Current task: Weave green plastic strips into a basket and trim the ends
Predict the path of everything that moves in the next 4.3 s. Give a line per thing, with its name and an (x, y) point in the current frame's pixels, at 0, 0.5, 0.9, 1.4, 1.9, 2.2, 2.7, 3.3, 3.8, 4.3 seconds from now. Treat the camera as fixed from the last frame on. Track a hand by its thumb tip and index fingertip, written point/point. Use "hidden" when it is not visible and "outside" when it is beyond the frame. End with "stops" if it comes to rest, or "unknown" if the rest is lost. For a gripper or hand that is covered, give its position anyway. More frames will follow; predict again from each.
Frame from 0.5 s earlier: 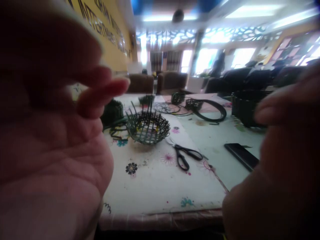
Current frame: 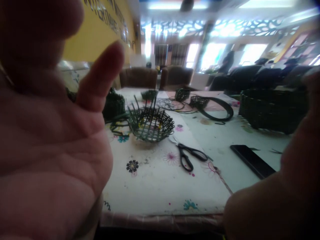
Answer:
small unfinished green woven basket: (151, 125) (151, 125) (149, 123) (155, 125) (165, 116) (157, 119) (155, 127) stops

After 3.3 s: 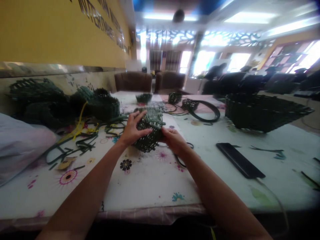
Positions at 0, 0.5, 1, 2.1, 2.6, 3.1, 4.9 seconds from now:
small unfinished green woven basket: (149, 129) (148, 130) (147, 128) (148, 128) (148, 128) (147, 129) (141, 126)
left hand: (151, 130)/(147, 112) (150, 131)/(148, 113) (147, 129)/(145, 112) (150, 127)/(148, 123) (148, 127)/(148, 126) (148, 127)/(148, 127) (116, 131)/(119, 129)
right hand: (162, 127)/(157, 133) (159, 131)/(156, 135) (162, 133)/(156, 134) (160, 131)/(159, 134) (161, 131)/(157, 135) (161, 132)/(158, 135) (157, 134)/(162, 117)

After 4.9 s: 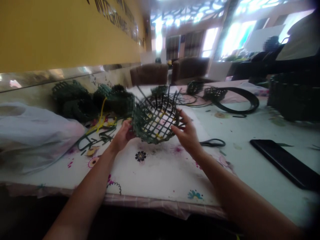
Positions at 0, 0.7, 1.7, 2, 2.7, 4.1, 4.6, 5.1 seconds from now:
small unfinished green woven basket: (155, 119) (155, 124) (156, 123) (155, 124) (145, 122) (142, 123) (143, 124) (145, 124)
black-handled scissors: (207, 145) (207, 145) (207, 145) (207, 145) (207, 145) (202, 155) (172, 157) (163, 152)
left hand: (130, 124)/(134, 122) (134, 131)/(133, 131) (144, 136)/(140, 140) (144, 138)/(139, 141) (143, 144)/(145, 142) (145, 149)/(149, 147) (145, 151)/(149, 150) (146, 152)/(149, 151)
right hand: (172, 127)/(177, 108) (174, 132)/(170, 120) (174, 129)/(168, 113) (174, 130)/(167, 114) (186, 121)/(185, 110) (211, 163)/(208, 156) (177, 168)/(174, 152) (169, 162)/(168, 148)

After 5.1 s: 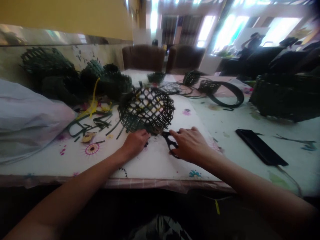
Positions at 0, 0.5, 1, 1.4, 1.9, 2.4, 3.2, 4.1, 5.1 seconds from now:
black-handled scissors: (168, 139) (167, 138) (164, 137) (162, 138) (159, 141) (162, 138) (164, 137) (159, 141) (158, 138)
right hand: (173, 147)/(171, 135) (171, 148)/(171, 139) (170, 146)/(170, 143) (169, 146)/(169, 144) (162, 150)/(164, 144) (167, 146)/(167, 145) (168, 144)/(168, 142) (164, 148)/(163, 147) (163, 139)/(159, 140)

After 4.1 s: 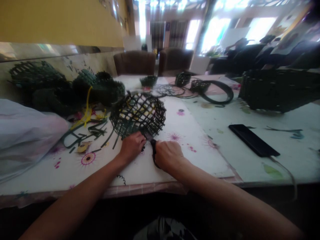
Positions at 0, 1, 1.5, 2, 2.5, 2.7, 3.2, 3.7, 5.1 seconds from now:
black-handled scissors: (154, 145) (153, 142) (153, 141) (151, 145) (153, 143) (159, 139) (159, 137) (155, 134) (153, 135)
left hand: (145, 141)/(145, 142) (144, 140)/(144, 143) (145, 141)/(145, 142) (144, 141)/(143, 144) (145, 140)/(145, 142) (143, 137)/(143, 139) (141, 132)/(142, 133) stops
right hand: (160, 150)/(160, 149) (158, 142)/(155, 143) (160, 149)/(158, 150) (156, 146)/(154, 144) (160, 148)/(161, 147) (167, 143)/(166, 143) (166, 141)/(165, 140) (164, 142)/(161, 139) (164, 141)/(161, 142)

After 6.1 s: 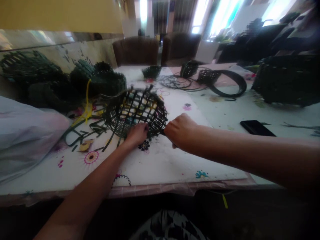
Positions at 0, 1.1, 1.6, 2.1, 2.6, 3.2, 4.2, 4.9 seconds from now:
small unfinished green woven basket: (137, 113) (136, 114) (138, 115) (137, 114) (137, 114) (139, 115) (140, 117) (144, 115)
black-handled scissors: (162, 132) (160, 135) (165, 137) (162, 136) (158, 132) (164, 145) (166, 145) (167, 145)
left hand: (145, 131)/(149, 132) (145, 131)/(148, 131) (146, 131)/(149, 132) (146, 131)/(148, 131) (146, 131)/(148, 131) (146, 130)/(148, 131) (149, 138)/(145, 135) (149, 139)/(147, 139)
right hand: (175, 142)/(172, 138) (171, 143)/(170, 144) (174, 149)/(176, 143) (172, 145)/(172, 142) (172, 142)/(165, 136) (171, 151)/(172, 147) (168, 152)/(173, 149) (168, 153)/(174, 149)

